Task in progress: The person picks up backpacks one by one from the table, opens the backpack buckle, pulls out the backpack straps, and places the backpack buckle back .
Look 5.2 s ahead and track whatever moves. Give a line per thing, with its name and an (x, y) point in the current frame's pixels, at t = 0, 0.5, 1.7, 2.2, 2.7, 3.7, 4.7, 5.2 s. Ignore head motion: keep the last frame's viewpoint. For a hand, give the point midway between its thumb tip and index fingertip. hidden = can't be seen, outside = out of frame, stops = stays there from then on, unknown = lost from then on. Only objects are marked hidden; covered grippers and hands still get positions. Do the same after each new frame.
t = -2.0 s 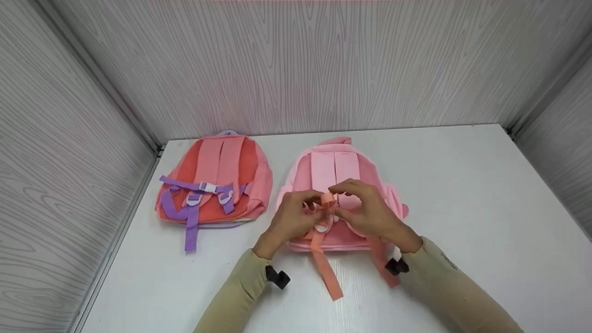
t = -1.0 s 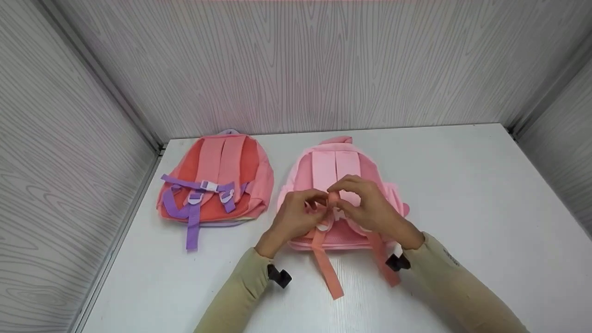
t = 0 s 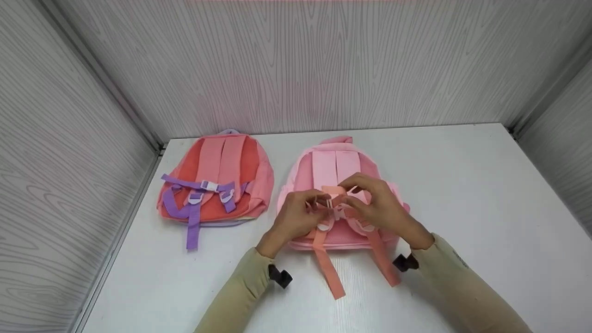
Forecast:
left hand: (326, 202) (328, 201) (330, 201) (335, 200) (343, 200) (362, 198) (381, 197) (385, 197)
right hand: (334, 193) (345, 193) (376, 188) (383, 191) (386, 189) (391, 191) stops

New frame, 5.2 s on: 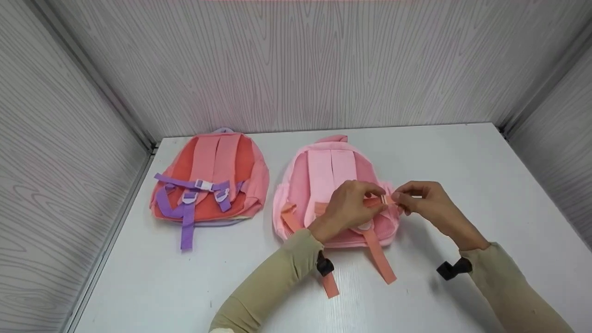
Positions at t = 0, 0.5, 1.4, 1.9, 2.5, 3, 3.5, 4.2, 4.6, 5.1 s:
light pink backpack with orange straps: (335, 192) (334, 192) (334, 193) (335, 194) (335, 193) (335, 194) (335, 193) (358, 192) (380, 187) (411, 180)
left hand: (381, 195) (382, 198) (367, 199) (331, 196) (287, 199) (276, 211) (279, 216) (305, 212) (328, 206) (363, 199)
right hand: (389, 193) (388, 196) (390, 197) (391, 205) (390, 210) (388, 211) (389, 214) (410, 211) (431, 207) (465, 200)

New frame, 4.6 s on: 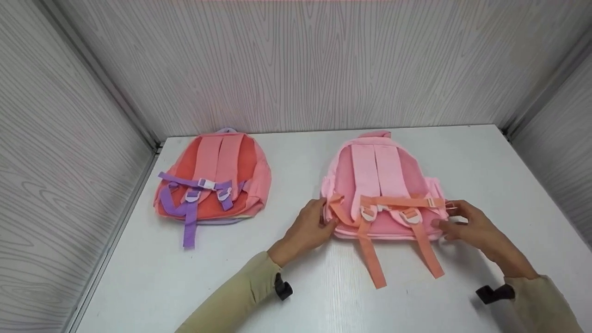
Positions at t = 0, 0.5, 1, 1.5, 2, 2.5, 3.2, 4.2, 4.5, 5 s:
light pink backpack with orange straps: (381, 188) (411, 180) (442, 174) (461, 171) stops
left hand: (329, 206) (364, 199) (397, 195) (418, 192) (422, 192) (400, 184) (338, 174) (214, 172) (185, 173) (142, 174)
right hand: (432, 208) (466, 201) (503, 199) (526, 197) (533, 196) (543, 187) (466, 182) (339, 181) (313, 184) (281, 189)

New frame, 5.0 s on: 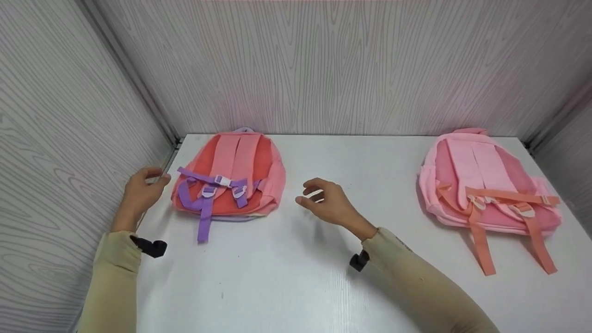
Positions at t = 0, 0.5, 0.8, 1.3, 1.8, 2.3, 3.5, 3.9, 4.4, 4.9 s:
coral backpack with purple straps: (230, 176) (230, 176) (232, 175) (232, 175) (240, 178) (253, 181) (292, 187) (305, 188) (320, 191) (341, 193)
left hand: (163, 167) (168, 176) (175, 178) (178, 178) (190, 182) (202, 191) (241, 198) (255, 199) (270, 202) (290, 205)
right hand: (295, 189) (274, 184) (267, 187) (266, 188) (275, 191) (290, 196) (334, 204) (348, 206) (365, 209) (386, 213)

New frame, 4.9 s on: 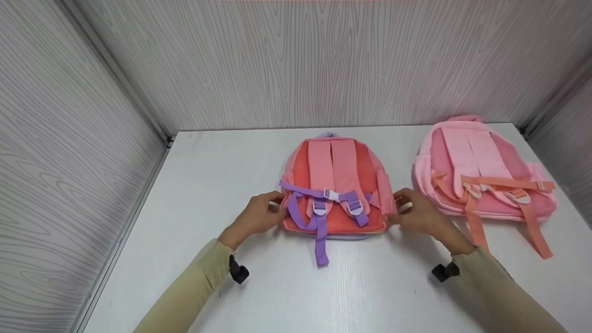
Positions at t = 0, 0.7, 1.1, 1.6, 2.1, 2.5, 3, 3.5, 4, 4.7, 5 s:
coral backpack with purple straps: (336, 187) (352, 191) stops
left hand: (285, 200) (300, 204) (294, 199) (300, 184) (328, 187) (339, 191) stops
right hand: (382, 205) (400, 209) (402, 201) (385, 188) (354, 192) (346, 197) (344, 197) (344, 194) stops

